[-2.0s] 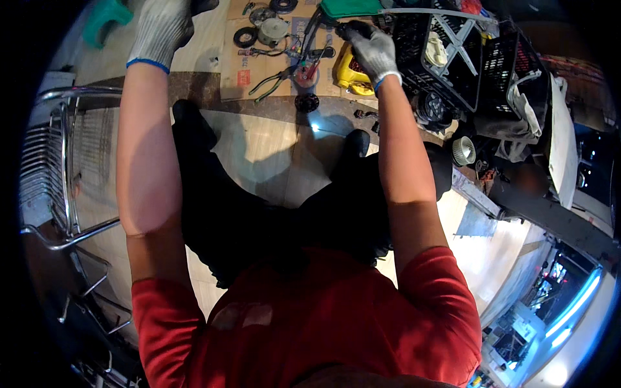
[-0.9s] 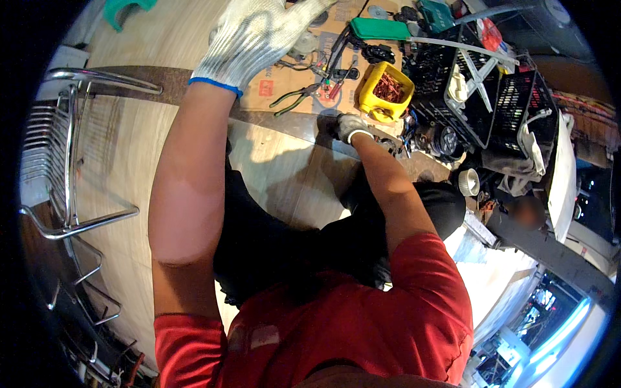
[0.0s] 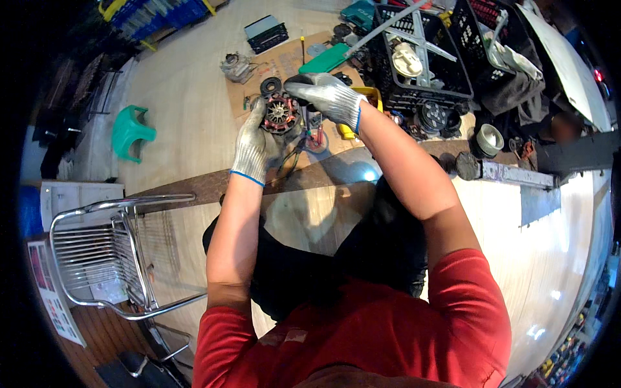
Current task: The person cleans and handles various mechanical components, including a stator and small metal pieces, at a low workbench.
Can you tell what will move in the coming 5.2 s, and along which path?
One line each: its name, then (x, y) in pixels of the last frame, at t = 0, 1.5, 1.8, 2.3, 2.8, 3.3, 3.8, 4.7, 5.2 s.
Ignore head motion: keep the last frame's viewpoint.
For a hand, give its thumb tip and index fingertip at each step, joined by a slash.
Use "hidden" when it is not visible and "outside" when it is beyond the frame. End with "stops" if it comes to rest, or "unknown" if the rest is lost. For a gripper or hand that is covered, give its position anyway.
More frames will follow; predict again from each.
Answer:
round motor armature with copper windings: (278, 113) (242, 116) (238, 115) (219, 116) (220, 121) (245, 120) (192, 133) (245, 122) (229, 121)
left hand: (256, 100)/(279, 96) (226, 107)/(244, 98) (216, 112)/(236, 101) (193, 125)/(221, 103) (193, 124)/(223, 104) (213, 112)/(236, 100) (167, 133)/(191, 115) (216, 110)/(239, 102) (200, 126)/(228, 110)
right hand: (286, 89)/(291, 95) (291, 106)/(285, 100) (285, 122)/(285, 115) (293, 132)/(293, 126) (303, 124)/(297, 98) (266, 123)/(269, 118) (321, 97)/(324, 93) (298, 131)/(278, 120) (291, 145)/(288, 139)

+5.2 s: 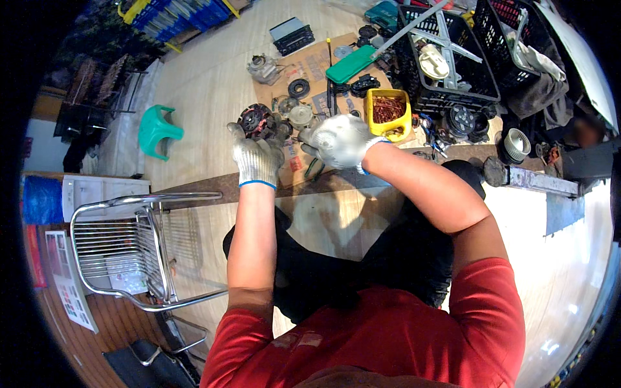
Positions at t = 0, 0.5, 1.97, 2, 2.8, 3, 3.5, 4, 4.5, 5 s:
round motor armature with copper windings: (256, 122) (244, 120) (271, 114) (272, 115) (302, 126) (296, 127) (291, 128) (307, 135) (314, 136) (297, 121)
long thin copper wire strand: hidden hidden (441, 200) (438, 184) hidden hidden hidden hidden hidden hidden
left hand: (226, 126)/(255, 111) (214, 125)/(235, 108) (257, 112)/(281, 106) (263, 115)/(284, 108) (271, 112)/(284, 106) (267, 114)/(281, 108) (262, 112)/(275, 107) (285, 110)/(299, 111) (299, 123)/(302, 111) (269, 113)/(284, 106)
right hand: (318, 147)/(315, 141) (300, 163)/(300, 157) (554, 307)/(555, 308) (549, 313)/(553, 313) (316, 145)/(316, 124) (326, 136)/(335, 127) (487, 156)/(490, 148) (464, 165)/(478, 125) (349, 135)/(355, 125) (363, 160)/(361, 147)

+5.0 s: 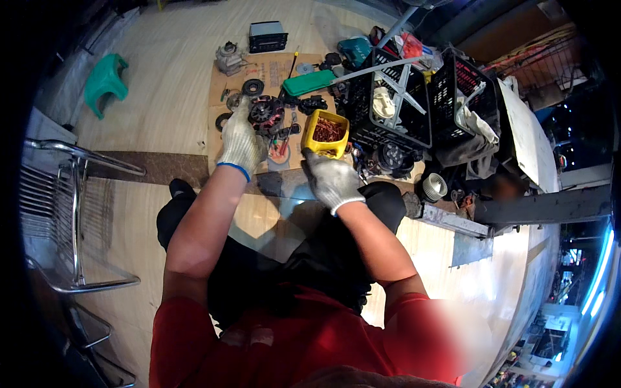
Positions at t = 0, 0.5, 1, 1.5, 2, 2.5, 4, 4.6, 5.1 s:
round motor armature with copper windings: (265, 113) (267, 116) (255, 117) (243, 113) (254, 124) (275, 136) (278, 132) (248, 119) (248, 119)
long thin copper wire strand: hidden hidden hidden (348, 194) (420, 245) hidden hidden (358, 183) (327, 202)
left hand: (244, 97)/(258, 96) (248, 97)/(265, 94) (238, 95)/(257, 96) (234, 94)/(246, 96) (246, 102)/(266, 102) (263, 111)/(275, 113) (261, 106)/(278, 105) (229, 99)/(253, 99) (233, 98)/(256, 100)
right hand: (312, 165)/(312, 154) (337, 175)/(350, 135) (301, 137)/(302, 137) (446, 224)/(447, 218) (486, 299)/(495, 298) (373, 186)/(389, 160) (296, 171)/(318, 136) (460, 175)/(461, 172) (500, 254)/(493, 245)

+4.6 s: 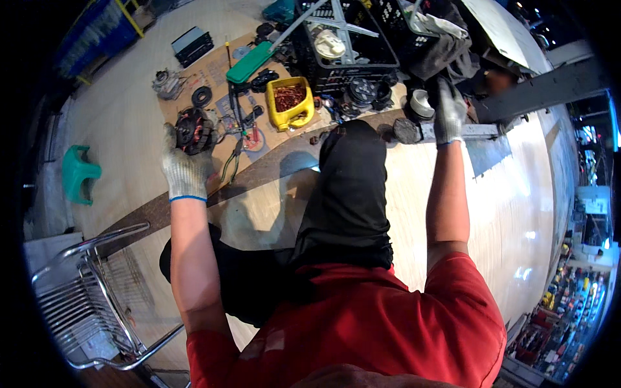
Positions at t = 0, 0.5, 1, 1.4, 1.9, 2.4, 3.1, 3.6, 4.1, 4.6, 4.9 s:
round motor armature with copper windings: (194, 131) (195, 131) (178, 137) (173, 138) (174, 135) (170, 131) (166, 147) (206, 126) (213, 130) (211, 125) (206, 126)
long thin copper wire strand: (335, 134) (320, 165) (330, 156) (331, 158) (337, 159) (337, 188) (331, 189) hidden hidden hidden hidden
left hand: (166, 125)/(190, 111) (171, 122)/(194, 110) (154, 132)/(175, 120) (152, 133)/(174, 119) (155, 129)/(173, 116) (151, 131)/(168, 117) (155, 137)/(168, 125) (179, 117)/(194, 107) (186, 114)/(198, 107) (183, 119)/(195, 111) (179, 119)/(193, 108)
right hand: (440, 82)/(440, 79) (519, 155)/(508, 146) (418, 166)/(420, 168) (374, 168)/(391, 157) (370, 154)/(363, 152) (487, 215)/(486, 216) (459, 228)/(457, 220) (365, 101)/(363, 71) (247, 120)/(244, 120) (271, 165)/(265, 155) (298, 137)/(294, 126)

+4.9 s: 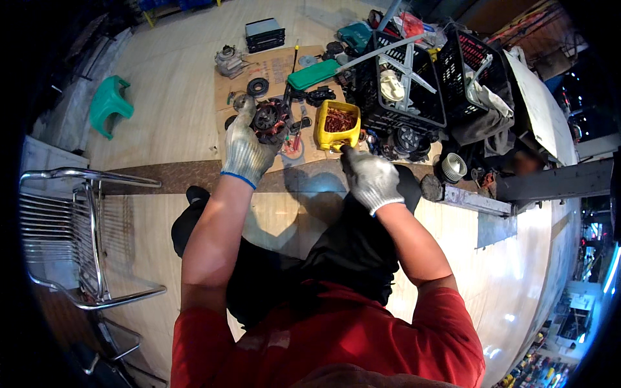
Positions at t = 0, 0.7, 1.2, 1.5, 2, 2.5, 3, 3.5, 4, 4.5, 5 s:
round motor armature with copper windings: (270, 119) (287, 128) (278, 122) (274, 120) (275, 119) (277, 119) (285, 120) (290, 122) (297, 124) (310, 128) (302, 134)
left hand: (248, 101)/(264, 97) (268, 102)/(280, 101) (260, 100)/(266, 100) (256, 100)/(266, 101) (251, 101)/(270, 98) (256, 106)/(271, 101) (273, 107)/(281, 104) (275, 104)/(285, 101) (277, 109)/(288, 102) (307, 137)/(311, 107) (290, 113)/(298, 111)
right hand: (349, 163)/(347, 151) (301, 144)/(301, 146) (311, 158)/(314, 145) (318, 170)/(315, 156) (326, 165)/(322, 154) (315, 170)/(315, 159) (301, 153)/(306, 143) (307, 153)/(307, 146) (312, 143)/(315, 133) (335, 140)/(326, 146) (326, 147)/(315, 147)

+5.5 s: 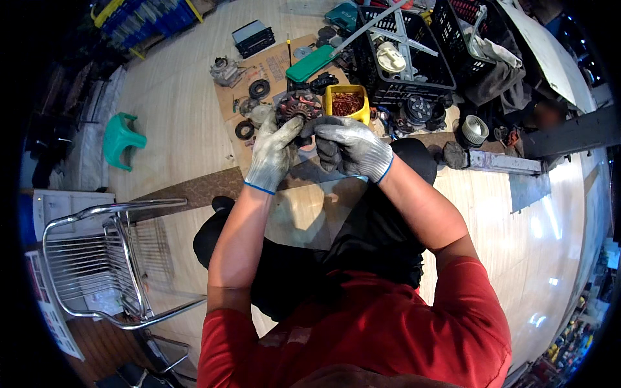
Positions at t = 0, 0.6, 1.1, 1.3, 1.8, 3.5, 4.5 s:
round motor armature with copper windings: (298, 113) (293, 123) (271, 118) (259, 119) (253, 119) (249, 111) (237, 113)
long thin copper wire strand: hidden hidden (296, 151) (318, 179) (347, 177) hidden hidden
yellow-handled cutting pliers: hidden hidden hidden hidden hidden (259, 147) (272, 141)
left hand: (297, 117)/(295, 102) (285, 110)/(283, 105) (274, 103)/(270, 104) (261, 103)/(259, 103) (246, 109)/(247, 104) (230, 109)/(243, 102) (219, 112)/(232, 102)
right hand: (319, 129)/(308, 134) (315, 137)/(309, 144) (316, 145)/(312, 153) (342, 173)/(346, 175) (356, 89)/(360, 92) (290, 152)/(272, 139) (270, 136)/(269, 149)

